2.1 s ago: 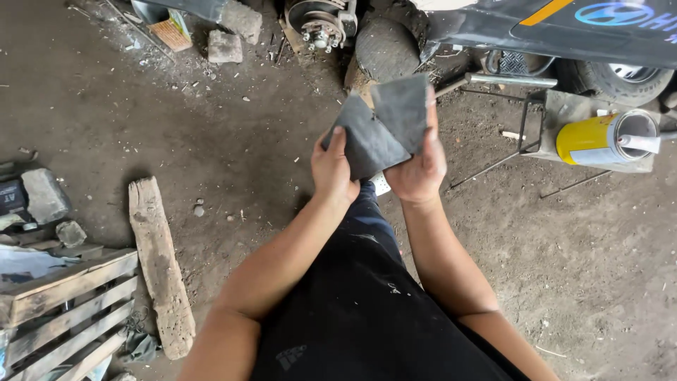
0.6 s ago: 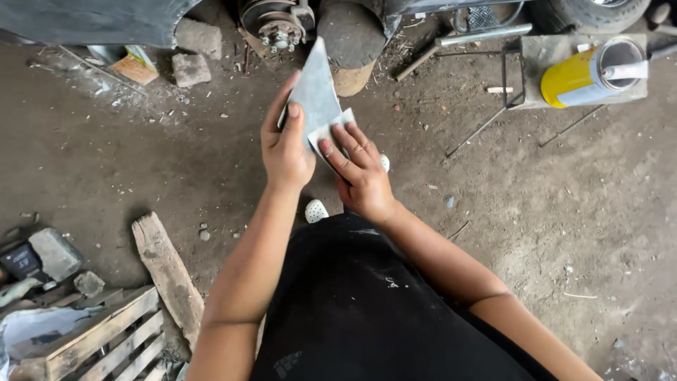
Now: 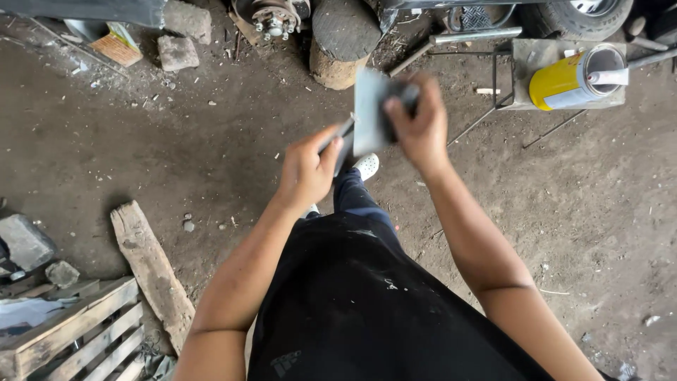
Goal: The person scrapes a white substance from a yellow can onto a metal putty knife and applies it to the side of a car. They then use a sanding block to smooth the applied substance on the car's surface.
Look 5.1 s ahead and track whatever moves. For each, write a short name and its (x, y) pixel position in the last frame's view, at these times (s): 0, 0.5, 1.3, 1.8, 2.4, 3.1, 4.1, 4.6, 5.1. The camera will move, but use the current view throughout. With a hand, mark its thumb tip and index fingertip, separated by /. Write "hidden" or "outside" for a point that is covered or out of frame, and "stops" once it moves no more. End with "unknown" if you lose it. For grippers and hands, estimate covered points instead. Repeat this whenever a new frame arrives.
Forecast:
large trapezoid metal putty spreader: (343, 143) (325, 119) (432, 216) (466, 249) (454, 229) (335, 329) (321, 282) (315, 294) (293, 323)
small rectangular metal putty spreader: (378, 111) (366, 169) (454, 259) (486, 287) (454, 266) (359, 282) (360, 349) (329, 288) (324, 323)
left hand: (339, 139)/(340, 124) (322, 134)/(320, 120) (414, 197)/(414, 193) (426, 238)/(418, 233) (365, 243)/(353, 229) (357, 377)/(315, 273) (308, 305)/(310, 248) (309, 323)/(293, 282) (275, 340)/(259, 303)
right hand: (386, 107)/(402, 78) (374, 162)/(372, 139) (451, 234)/(447, 226) (485, 260)/(476, 252) (468, 239)/(457, 235) (372, 294)/(360, 263) (367, 362)/(352, 339) (333, 299)/(331, 300) (324, 334)/(315, 322)

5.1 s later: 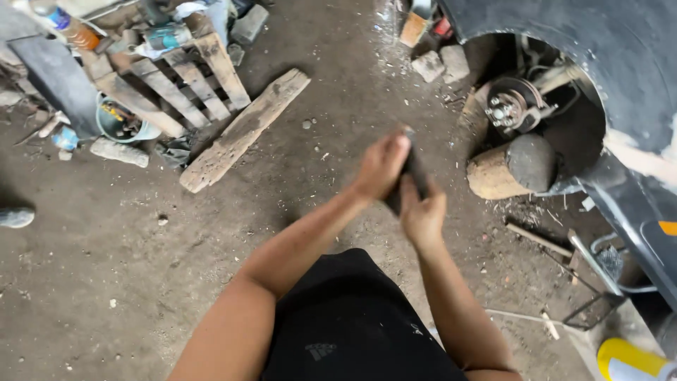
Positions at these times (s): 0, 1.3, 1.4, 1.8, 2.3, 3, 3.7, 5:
large trapezoid metal putty spreader: (401, 153) (383, 170) (386, 170) (401, 161) (368, 145) (401, 142) (412, 142) (410, 195)
small rectangular metal putty spreader: (414, 176) (400, 162) (402, 158) (421, 141) (427, 168) (409, 171) (401, 180) (391, 224)
left hand: (398, 136)/(402, 124) (395, 140)/(396, 120) (381, 128)/(385, 116) (408, 151)/(401, 125) (359, 128)/(371, 127) (374, 136)/(405, 147) (410, 142)/(418, 131) (413, 189)/(411, 192)
right hand: (407, 179)/(407, 171) (393, 165)/(391, 154) (394, 163)/(391, 153) (418, 149)/(407, 145) (441, 174)/(440, 173) (413, 168)/(413, 155) (400, 177)/(412, 159) (420, 200)/(416, 198)

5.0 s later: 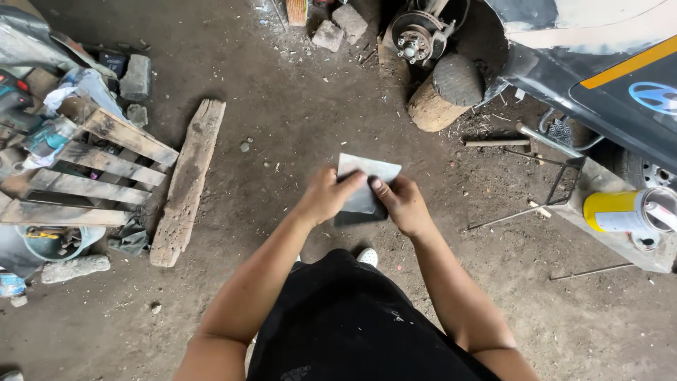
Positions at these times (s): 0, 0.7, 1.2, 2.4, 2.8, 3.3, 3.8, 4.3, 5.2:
large trapezoid metal putty spreader: (365, 181) (382, 194) (366, 181) (433, 172) (480, 147) (547, 191) (614, 109) (656, 114) (646, 138)
small rectangular metal putty spreader: (362, 216) (388, 221) (413, 143) (484, 163) (516, 149) (597, 199) (596, 171) (665, 134) outside
left hand: (364, 176)/(364, 178) (381, 185)/(379, 181) (352, 133)/(361, 149) (412, 150)/(416, 133) (576, 253)/(553, 183) (535, 174)/(512, 127) (604, 93)/(621, 86) (674, 105)/(661, 95) (653, 138)/(635, 124)
right hand: (376, 182)/(372, 180) (385, 200)/(383, 192) (432, 165)/(414, 155) (499, 184)/(478, 175) (522, 168)/(506, 167) (601, 218)/(585, 206) (620, 182)/(600, 170) (676, 134)/(672, 121) outside

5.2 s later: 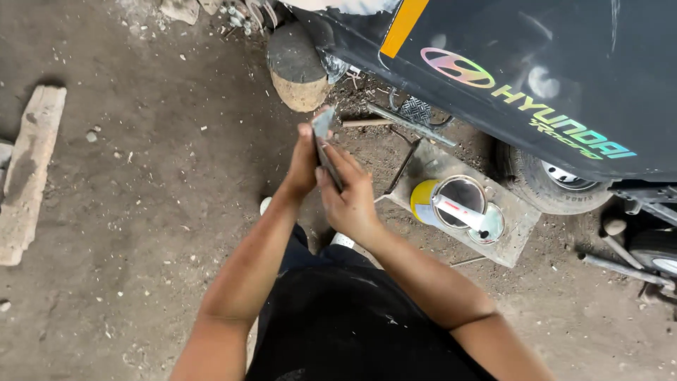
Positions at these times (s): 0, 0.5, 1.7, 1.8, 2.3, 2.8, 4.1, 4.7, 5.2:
large trapezoid metal putty spreader: (322, 129) (298, 150) (283, 264) (303, 269) (355, 249) (360, 237) (377, 259) (382, 299) (423, 252)
small rectangular metal putty spreader: (330, 167) (313, 187) (319, 285) (317, 284) (375, 236) (379, 254) (395, 297) (404, 321) (424, 293)
left hand: (300, 130)/(327, 110) (284, 147)/(299, 130) (276, 254)/(253, 221) (286, 261)/(296, 229) (351, 278)/(345, 216) (367, 253)/(359, 215) (322, 256)/(328, 244) (388, 284)/(382, 276) (348, 261)/(340, 264)
right hand: (331, 162)/(332, 132) (311, 183)/(310, 156) (324, 287)/(319, 260) (308, 295)/(302, 267) (364, 247)/(351, 225) (378, 255)/(371, 235) (398, 268)/(392, 255) (388, 290)/(396, 292) (445, 253)/(433, 250)

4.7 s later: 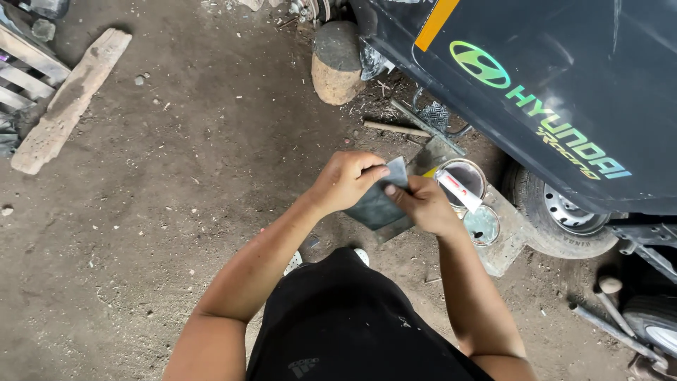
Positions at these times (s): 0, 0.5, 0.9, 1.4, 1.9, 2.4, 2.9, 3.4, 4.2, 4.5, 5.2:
large trapezoid metal putty spreader: (379, 198) (423, 173) (421, 150) (386, 105) (385, 138) (341, 140) (367, 152) (366, 146) (354, 167) (366, 169) (409, 177)
small rectangular metal putty spreader: (394, 229) (416, 212) (381, 188) (392, 157) (403, 122) (356, 175) (382, 153) (382, 141) (399, 135) (405, 160) (417, 208)
left hand: (388, 173)/(384, 169) (354, 167)/(346, 172) (350, 142)/(351, 144) (414, 208)/(405, 153) (349, 131)/(317, 92) (326, 138)/(347, 126) (387, 174)/(368, 123) (376, 168)/(367, 125) (356, 171)/(364, 149) (348, 158)/(351, 159) (378, 163)/(374, 168)
right hand: (385, 194)/(392, 203) (442, 172)/(432, 173) (448, 163)/(427, 149) (408, 123)/(398, 132) (385, 155)/(389, 142) (353, 180)/(366, 151) (373, 165)/(362, 155) (368, 164)/(363, 142) (409, 140)/(415, 133) (384, 172)/(382, 164) (430, 174)/(425, 174)

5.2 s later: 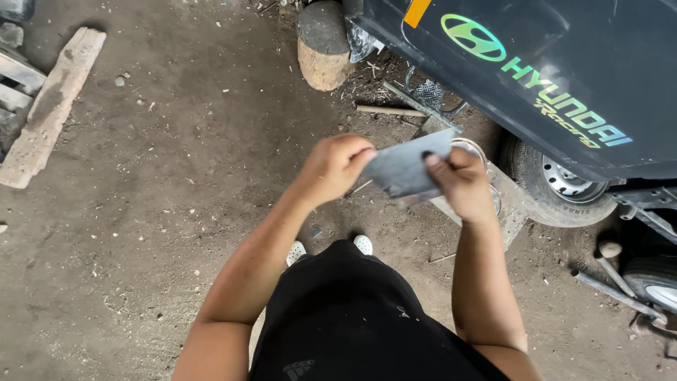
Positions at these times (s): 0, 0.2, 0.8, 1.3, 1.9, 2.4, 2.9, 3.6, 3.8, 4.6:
large trapezoid metal putty spreader: (408, 165) (455, 131) (356, 127) (357, 145) (392, 137) (435, 156) (401, 167) (430, 204) (422, 211) (440, 203)
small rectangular metal putty spreader: (419, 197) (420, 168) (342, 156) (358, 193) (404, 182) (492, 126) (530, 144) (493, 185) (496, 203) (504, 228)
white hardener tube with red label: (462, 171) (462, 171) (462, 171) (462, 171) (462, 171) (462, 171) (462, 171) (462, 171) (462, 171) (499, 191)
left hand: (376, 154)/(371, 160) (370, 151)/(348, 161) (430, 231)/(424, 164) (346, 160)/(319, 120) (392, 146)/(383, 154) (429, 176)/(429, 151) (382, 167)/(382, 164) (418, 176)/(418, 184) (423, 180)/(420, 190) (427, 197)/(425, 190)
right hand: (430, 161)/(425, 161) (482, 141)/(454, 121) (391, 131)/(392, 133) (376, 159)/(373, 158) (411, 161)/(410, 152) (516, 123)/(529, 91) (546, 151)/(551, 139) (509, 182)/(507, 162) (491, 168)/(489, 171) (497, 205)/(504, 199)

